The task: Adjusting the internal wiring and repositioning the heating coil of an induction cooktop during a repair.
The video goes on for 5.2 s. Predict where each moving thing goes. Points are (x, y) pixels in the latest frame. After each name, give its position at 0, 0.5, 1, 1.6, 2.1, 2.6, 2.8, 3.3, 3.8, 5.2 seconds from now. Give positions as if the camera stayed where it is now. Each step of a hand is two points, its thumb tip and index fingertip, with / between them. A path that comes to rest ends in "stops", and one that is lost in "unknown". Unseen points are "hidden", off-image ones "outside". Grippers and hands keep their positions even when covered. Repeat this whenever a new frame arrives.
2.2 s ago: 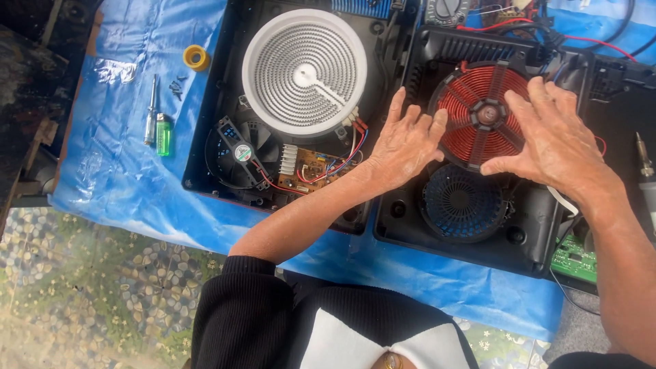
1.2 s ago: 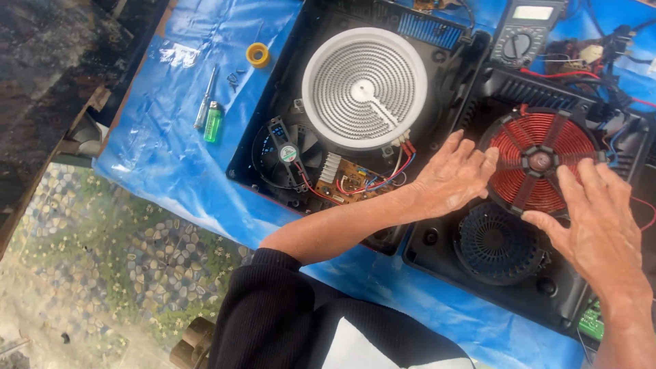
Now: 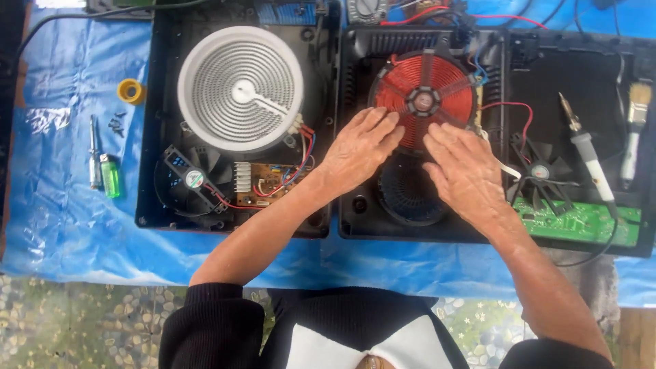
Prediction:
left hand: (398, 146)/(403, 128) (395, 141)/(398, 131) (381, 133)/(385, 142) (390, 142)/(386, 143) (394, 139)/(387, 145) (396, 139)/(389, 144) (395, 140)/(390, 143) (395, 141)/(389, 143) (396, 141)/(391, 141) (387, 139)/(385, 142)
right hand: (423, 162)/(425, 136) (439, 166)/(440, 143) (597, 182)/(596, 176) (515, 166)/(519, 164) outside outside (653, 228)/outside (652, 231)/(637, 222) outside unknown

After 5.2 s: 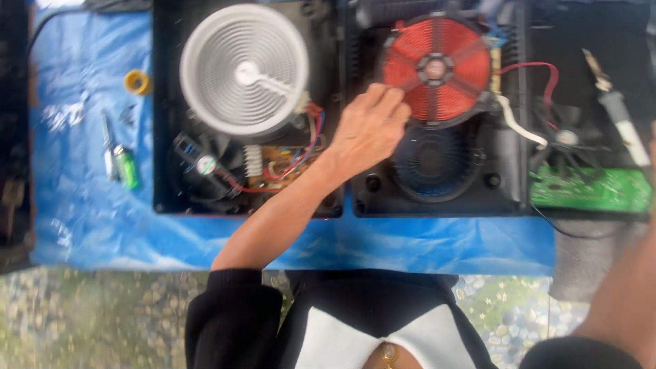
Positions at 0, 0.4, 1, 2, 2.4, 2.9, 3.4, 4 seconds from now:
red copper induction coil: (435, 69) (419, 68) (430, 74) (443, 71) stops
left hand: (402, 113)/(399, 117) (394, 112)/(392, 114) (400, 113)/(402, 115) (387, 114)/(389, 82) (392, 119)/(388, 93) (385, 120)/(385, 97) (376, 122)/(384, 97) (373, 120)/(383, 96)

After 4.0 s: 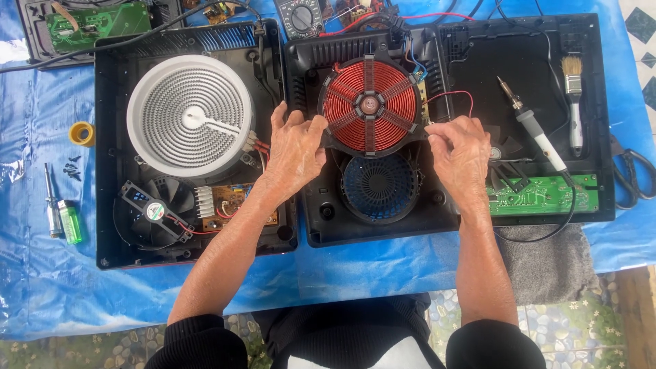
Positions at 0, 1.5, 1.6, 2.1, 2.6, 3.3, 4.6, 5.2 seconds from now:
left hand: (317, 152)/(321, 130) (320, 153)/(327, 127) (316, 149)/(329, 129) (323, 154)/(328, 132) (322, 152)/(326, 130) (359, 113)/(348, 99) (387, 41)/(382, 51) (386, 41)/(378, 52)

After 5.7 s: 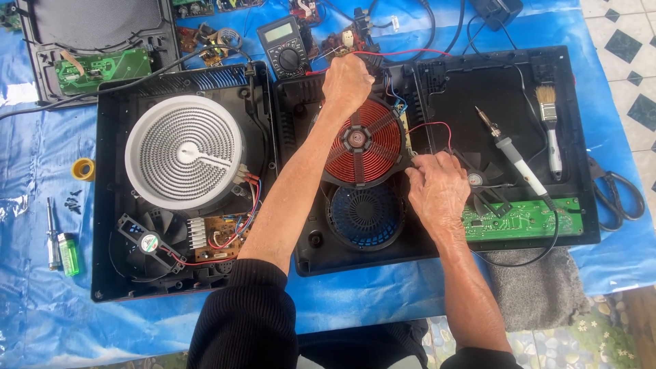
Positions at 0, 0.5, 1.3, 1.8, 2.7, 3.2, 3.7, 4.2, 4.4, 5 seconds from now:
left hand: (368, 78)/(363, 87) (351, 85)/(362, 86) (349, 85)/(371, 88) (355, 83)/(371, 91) (367, 86)/(370, 86) (362, 85)/(369, 84) (354, 86)/(369, 89) (353, 80)/(366, 86) stops

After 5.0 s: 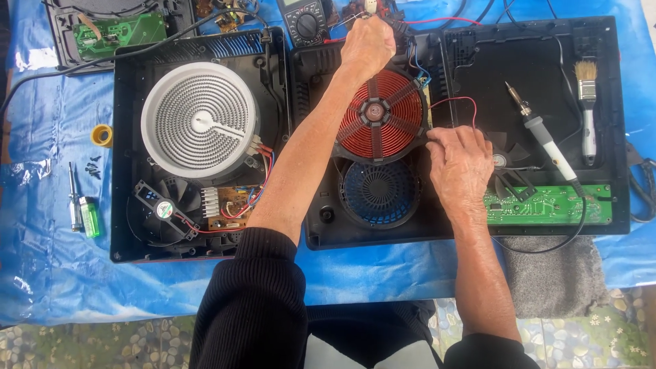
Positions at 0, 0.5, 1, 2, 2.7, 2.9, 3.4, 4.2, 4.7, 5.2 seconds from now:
left hand: (377, 47)/(391, 53) (381, 46)/(393, 53) (386, 51)/(382, 53) (390, 47)/(382, 57) (331, 157)/(325, 118) (327, 166)/(321, 143) (338, 153)/(325, 143) (343, 158)/(331, 137) (339, 155)/(329, 140) (334, 157)/(323, 147)
right hand: (432, 141)/(431, 135) (428, 143)/(427, 138) (428, 142)/(427, 138) (430, 142)/(431, 134) (429, 141)/(432, 136) (429, 141)/(431, 135) (426, 142)/(427, 132) (417, 152)/(419, 125) (432, 147)/(433, 125) (430, 145)/(430, 132)

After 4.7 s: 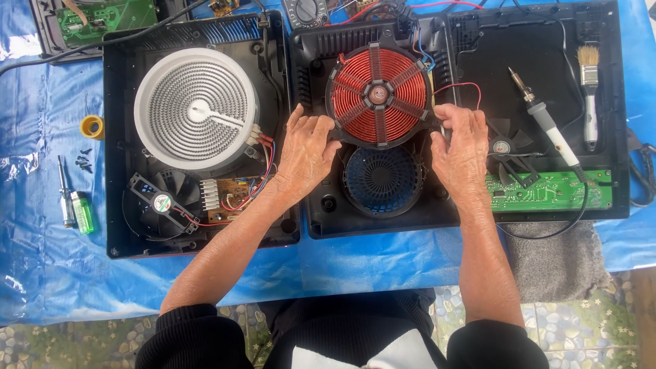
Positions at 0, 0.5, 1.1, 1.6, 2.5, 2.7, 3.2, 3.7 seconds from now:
left hand: (340, 145)/(330, 129) (335, 146)/(324, 137) (336, 147)/(323, 137) stops
right hand: (434, 135)/(436, 112) (432, 133)/(433, 119) (442, 128)/(437, 117) (451, 125)/(442, 116) (426, 132)/(436, 112) (426, 132)/(435, 116) (425, 133)/(433, 125) (427, 135)/(434, 128)

